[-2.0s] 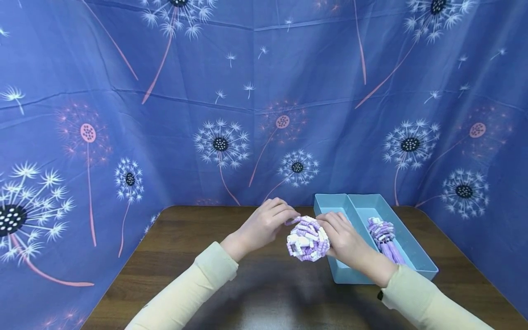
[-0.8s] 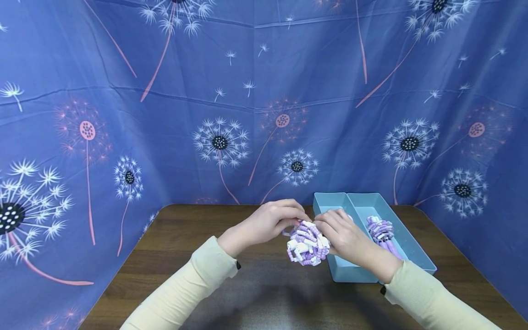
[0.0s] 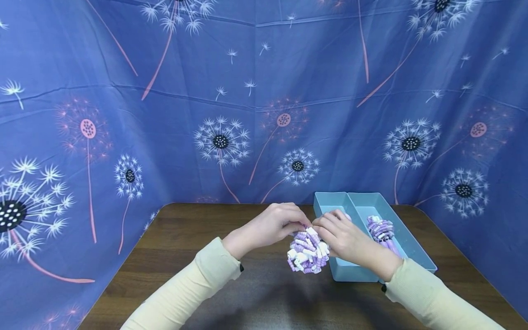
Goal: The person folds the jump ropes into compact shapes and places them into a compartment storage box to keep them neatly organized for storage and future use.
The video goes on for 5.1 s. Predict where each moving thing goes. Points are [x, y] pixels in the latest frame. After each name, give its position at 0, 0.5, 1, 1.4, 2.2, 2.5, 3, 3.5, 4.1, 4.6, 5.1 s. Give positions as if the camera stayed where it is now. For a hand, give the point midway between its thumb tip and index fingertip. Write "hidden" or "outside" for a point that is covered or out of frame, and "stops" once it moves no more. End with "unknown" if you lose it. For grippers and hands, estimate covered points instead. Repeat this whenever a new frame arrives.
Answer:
right hand: [320, 236] [324, 232] [329, 232] [331, 229] [326, 228] [320, 230] [325, 230] [329, 227] [326, 229] [326, 230] [330, 229]

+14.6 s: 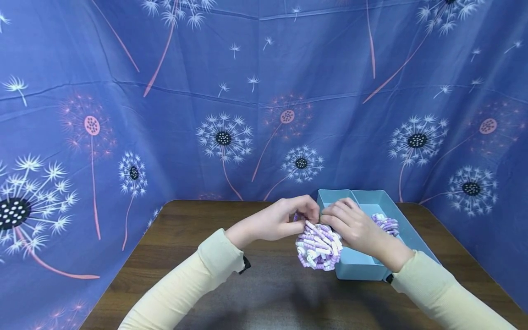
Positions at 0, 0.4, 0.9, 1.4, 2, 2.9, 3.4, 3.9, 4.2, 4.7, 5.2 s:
purple and white beaded jump rope: [321, 246] [324, 248] [321, 248] [321, 245] [321, 251] [325, 245] [326, 239] [340, 242] [331, 238] [325, 241] [323, 237]
left hand: [316, 223] [316, 229] [318, 234] [320, 230] [320, 240] [315, 237] [313, 232] [293, 203] [317, 228] [313, 230] [302, 233]
right hand: [328, 225] [329, 226] [332, 224] [332, 224] [333, 227] [340, 225] [340, 221] [352, 230] [342, 227] [336, 228] [341, 226]

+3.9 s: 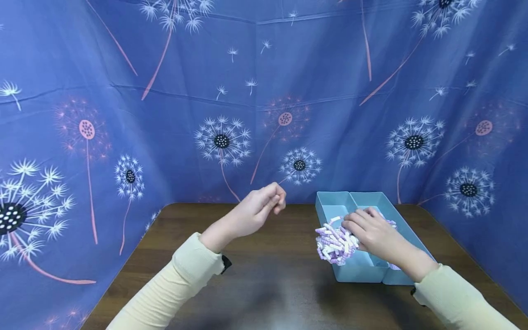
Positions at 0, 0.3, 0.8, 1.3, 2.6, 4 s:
purple and white beaded jump rope: [339, 244] [330, 240] [324, 244] [322, 240] [329, 213] [345, 214]
left hand: [291, 205] [316, 230] [312, 233] [301, 235] [281, 203] [237, 232]
right hand: [351, 232] [341, 229] [335, 230] [340, 228] [350, 218] [358, 228]

